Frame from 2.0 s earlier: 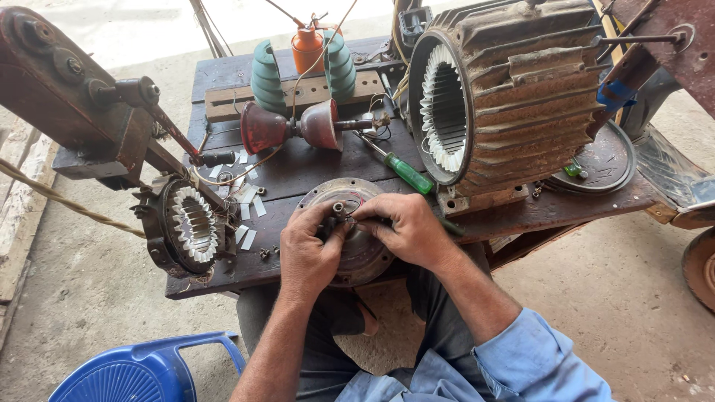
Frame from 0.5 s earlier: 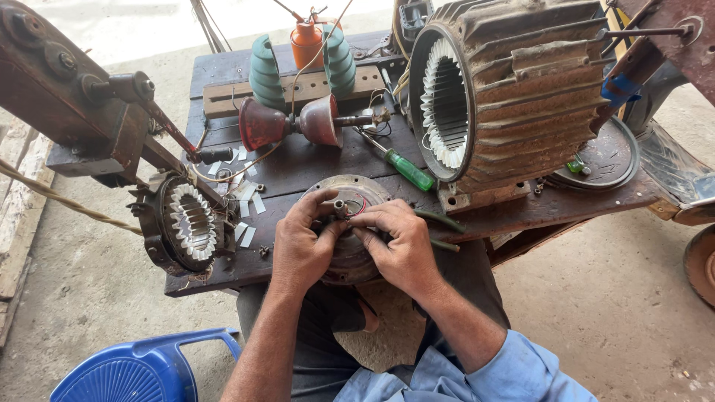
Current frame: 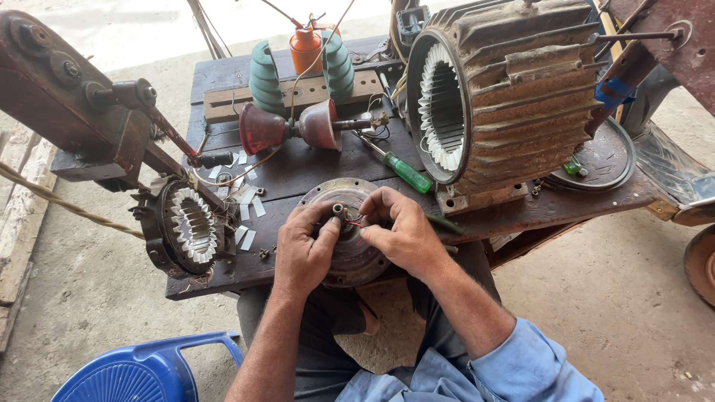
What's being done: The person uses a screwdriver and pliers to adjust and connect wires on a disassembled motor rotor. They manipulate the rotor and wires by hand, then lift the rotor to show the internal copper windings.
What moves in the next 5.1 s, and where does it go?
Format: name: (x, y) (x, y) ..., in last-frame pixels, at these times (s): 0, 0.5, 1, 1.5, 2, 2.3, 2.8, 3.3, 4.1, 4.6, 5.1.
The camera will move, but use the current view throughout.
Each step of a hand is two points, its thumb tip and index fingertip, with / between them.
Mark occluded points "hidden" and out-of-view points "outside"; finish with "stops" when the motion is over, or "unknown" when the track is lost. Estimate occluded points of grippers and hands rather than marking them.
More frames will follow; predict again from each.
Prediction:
left hand: (336, 219)/(339, 203) (346, 225)/(340, 206) (345, 227)/(342, 204) (347, 234)/(343, 205) (364, 232)/(347, 206) (352, 229)/(347, 199) stops
right hand: (366, 231)/(363, 217) (356, 223)/(355, 218) (355, 218)/(355, 212) (367, 239)/(356, 213) (368, 219)/(363, 188) (367, 240)/(357, 224) (356, 232)/(353, 224) (357, 230)/(359, 227) (360, 230)/(362, 226) (360, 223)/(366, 223) (359, 220)/(367, 222)

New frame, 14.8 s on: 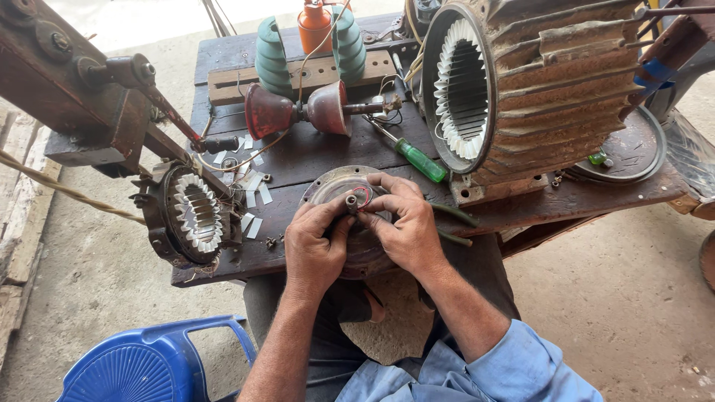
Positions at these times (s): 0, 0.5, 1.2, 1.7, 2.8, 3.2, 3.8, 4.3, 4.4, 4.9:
left hand: (350, 218)/(351, 193) (350, 218)/(350, 193) (349, 217)/(349, 191) (348, 217)/(349, 193) (345, 219)/(346, 194) (346, 216)/(346, 196) (347, 210)/(346, 186) (352, 198)/(350, 188) (359, 199)/(352, 188) (356, 190)/(347, 189)

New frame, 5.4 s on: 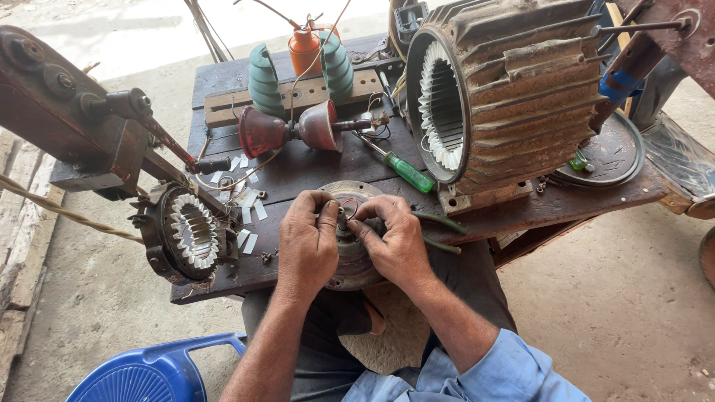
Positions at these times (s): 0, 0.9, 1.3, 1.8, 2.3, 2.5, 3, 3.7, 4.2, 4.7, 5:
left hand: (331, 202)/(331, 203) (339, 211)/(336, 200) (338, 210)/(337, 206) (334, 207)/(329, 205) (333, 200)/(329, 201) (332, 197)/(326, 199) (335, 198)/(329, 200) (326, 204)/(313, 191) (348, 249)/(345, 247) (332, 241)/(330, 226) (335, 238)/(333, 220)
right hand: (350, 226)/(357, 220) (351, 224)/(352, 216) (352, 223)/(355, 221) (351, 224)/(352, 223) (347, 226)/(349, 220) (348, 226)/(348, 219) (349, 225)/(349, 224) (365, 229)/(360, 217) (358, 259)/(354, 238) (353, 252)/(353, 240) (351, 252)/(351, 244)

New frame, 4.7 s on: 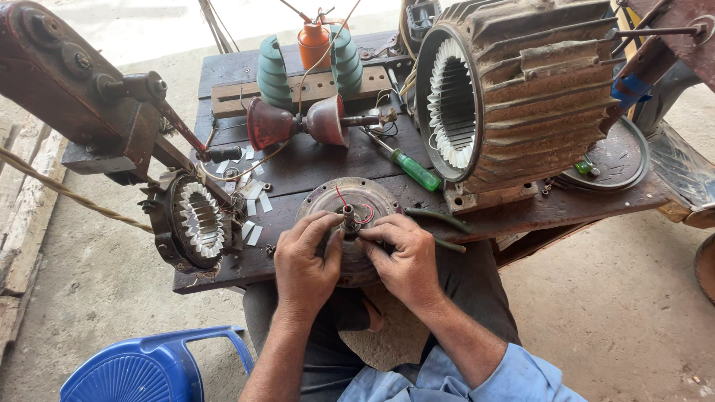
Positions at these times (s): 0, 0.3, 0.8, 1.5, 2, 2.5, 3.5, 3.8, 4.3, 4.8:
red and black lead wires: (357, 212) (357, 214) (357, 214) (358, 210) (353, 202) (349, 200) (348, 201) (354, 200) (357, 202) (351, 201)
left hand: (340, 231)/(339, 216) (343, 229)/(342, 210) (342, 228)/(339, 208) (343, 221)/(344, 207) (342, 216)/(342, 203) (342, 218)/(343, 205) (347, 219)/(346, 198) (345, 205)/(346, 197) (339, 201)/(338, 190) (349, 216)/(351, 200)
right hand: (360, 244)/(361, 232) (358, 244)/(359, 235) (357, 238)/(363, 236) (353, 232)/(361, 227) (351, 227)/(357, 210) (362, 220)/(363, 211) (363, 225)/(362, 213) (357, 218)/(356, 213) (364, 224)/(366, 213) (356, 223)/(360, 214)

